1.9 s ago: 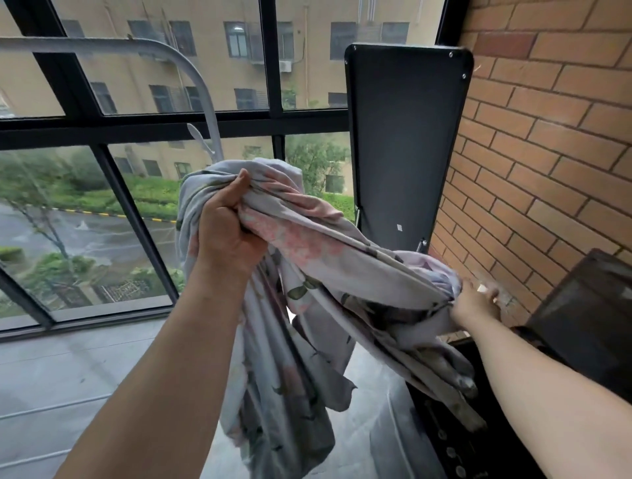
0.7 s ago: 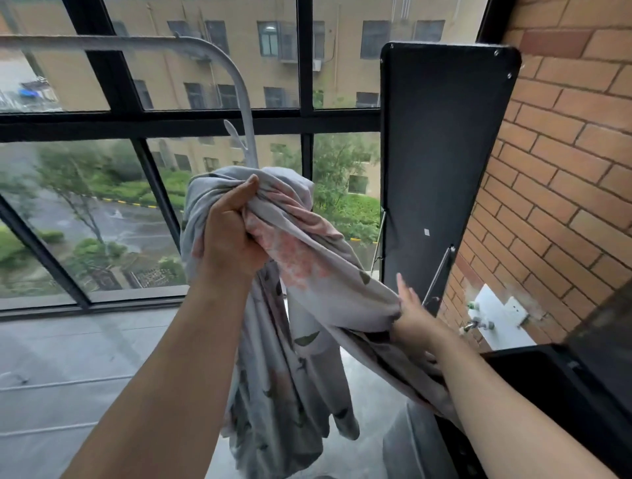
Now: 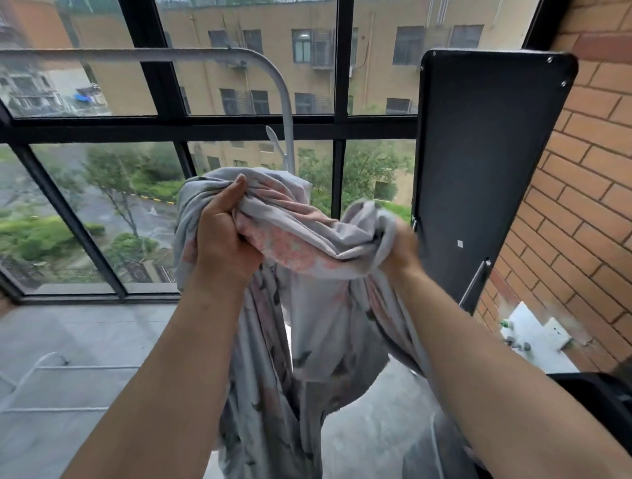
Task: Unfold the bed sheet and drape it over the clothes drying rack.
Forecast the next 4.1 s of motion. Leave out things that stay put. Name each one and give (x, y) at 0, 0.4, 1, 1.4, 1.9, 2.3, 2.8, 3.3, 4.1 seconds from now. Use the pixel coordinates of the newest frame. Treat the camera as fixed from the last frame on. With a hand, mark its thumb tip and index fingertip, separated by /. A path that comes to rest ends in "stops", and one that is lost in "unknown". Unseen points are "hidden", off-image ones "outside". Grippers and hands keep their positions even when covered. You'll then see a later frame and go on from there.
floral bed sheet: (291, 301) (284, 292) (303, 294) (318, 302) (382, 314) (475, 352) (585, 398) (576, 403) (506, 385)
dark washing machine lid: (625, 370) (625, 370) (625, 370) (625, 370) (625, 370) (625, 370) outside outside outside
left hand: (255, 178)/(280, 181) (238, 183)/(264, 191) (268, 178)/(294, 183) (300, 182)/(327, 193) (397, 187)/(419, 201) (518, 220)/(551, 241) outside outside (521, 270)/(539, 277)
right hand: (368, 225)/(361, 225) (358, 241)/(365, 244) (386, 188)/(385, 194) (391, 291)/(391, 268) (423, 337)/(420, 309) (585, 347)/(580, 323) outside outside outside

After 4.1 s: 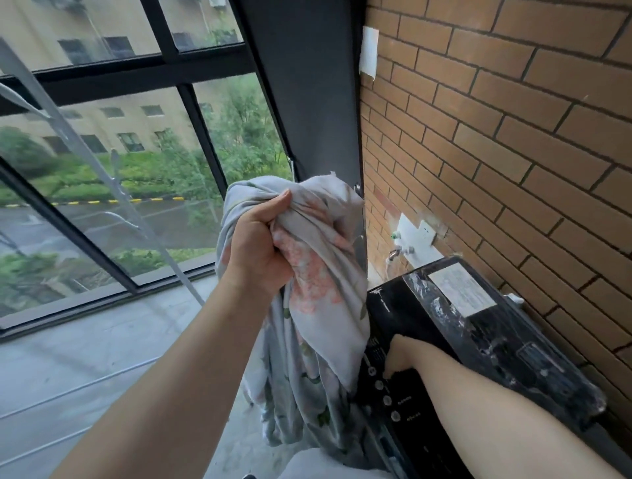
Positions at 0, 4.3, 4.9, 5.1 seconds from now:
floral bed sheet: (306, 311) outside outside outside
left hand: (299, 196)/(326, 197) outside outside outside
right hand: (378, 372)/(396, 370) outside outside outside

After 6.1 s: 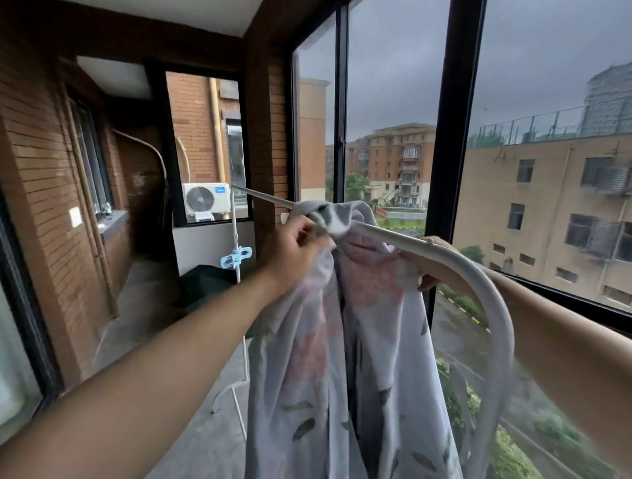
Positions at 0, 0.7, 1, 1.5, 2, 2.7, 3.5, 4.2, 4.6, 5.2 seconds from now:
floral bed sheet: (341, 341) (311, 326) (308, 313) (302, 299) (293, 295) (286, 252) (287, 267) (301, 273) (286, 267) (267, 257)
left hand: (330, 235)/(320, 241) (301, 225)/(302, 222) (284, 196)/(287, 202) (282, 186)/(282, 190) (275, 227)/(279, 231) (246, 180)/(254, 184) (267, 207)/(278, 218) (255, 191)/(260, 194) (256, 190)/(269, 202) (263, 204)/(270, 208)
right hand: (403, 257)/(399, 260) (330, 229)/(348, 234) (329, 208)/(325, 191) (318, 186)/(314, 192) (311, 176)/(306, 175) (284, 144)/(283, 141) (282, 206)/(282, 206) (289, 195)/(294, 202) (286, 198)/(288, 205) (275, 189)/(279, 188)

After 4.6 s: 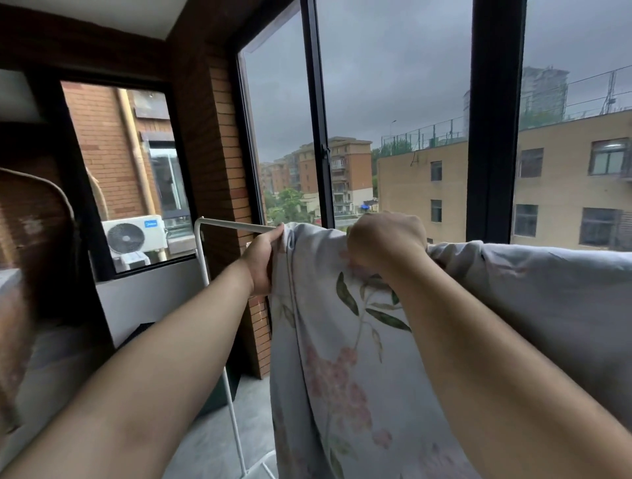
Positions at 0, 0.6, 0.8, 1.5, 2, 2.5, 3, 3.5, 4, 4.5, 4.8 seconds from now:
floral bed sheet: (385, 356) (340, 341) (340, 336) (320, 334) (318, 332) (290, 316) (294, 308) (298, 309) (282, 301) (286, 307) (302, 310)
left hand: (285, 224)/(307, 241) (304, 246)/(319, 250) (305, 245)/(325, 249) (262, 202)/(269, 218) (257, 223)/(263, 233) (263, 228)/(271, 238) (218, 181)/(233, 192) (248, 221)/(253, 223) (254, 221)/(246, 224) (239, 216)/(242, 222) (217, 212)/(227, 211)
right hand: (366, 233)/(371, 244) (327, 220)/(328, 216) (336, 220)/(337, 222) (319, 219)/(335, 233) (323, 224)/(334, 226) (258, 214)/(283, 231) (276, 222)/(287, 230) (267, 215)/(293, 237) (253, 206)/(259, 203) (266, 226)/(269, 228) (288, 223)/(299, 226)

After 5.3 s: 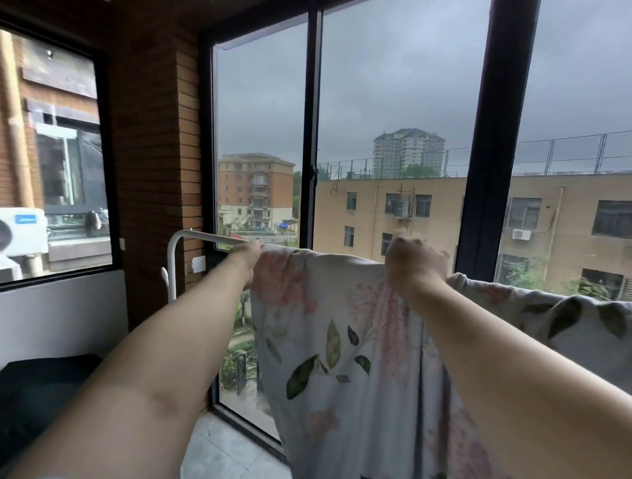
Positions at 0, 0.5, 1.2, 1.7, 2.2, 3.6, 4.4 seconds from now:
floral bed sheet: (410, 365) (382, 358) (347, 361) (296, 305) (228, 296) (145, 308) (149, 303)
left hand: (264, 245)/(274, 253) (256, 235)/(266, 244) (237, 251)/(231, 247) (190, 220)/(195, 229) (181, 229)/(185, 226) (187, 223)/(185, 229) (172, 217)/(182, 221)
right hand: (407, 248)/(403, 245) (335, 251)/(353, 261) (322, 245)/(336, 245) (235, 227)/(247, 246) (197, 223)/(207, 240) (181, 215)/(194, 235) (202, 234)/(219, 234)

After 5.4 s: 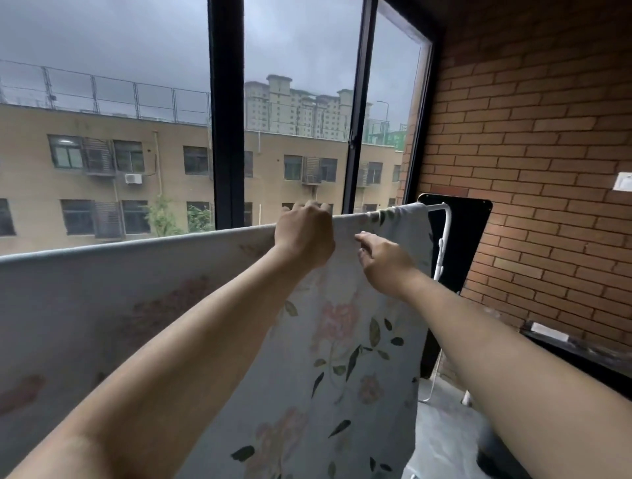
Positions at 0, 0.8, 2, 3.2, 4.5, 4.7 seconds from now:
floral bed sheet: (286, 356) (324, 314) (252, 373) (198, 401) (17, 466) (64, 455)
left hand: (322, 228)/(322, 216) (341, 202)/(315, 216) (58, 228)/(33, 260) (40, 241)/(41, 233) unknown
right hand: (360, 249)/(355, 235) (347, 203)/(344, 220) (287, 210)/(294, 227) (146, 234)/(175, 241) outside outside

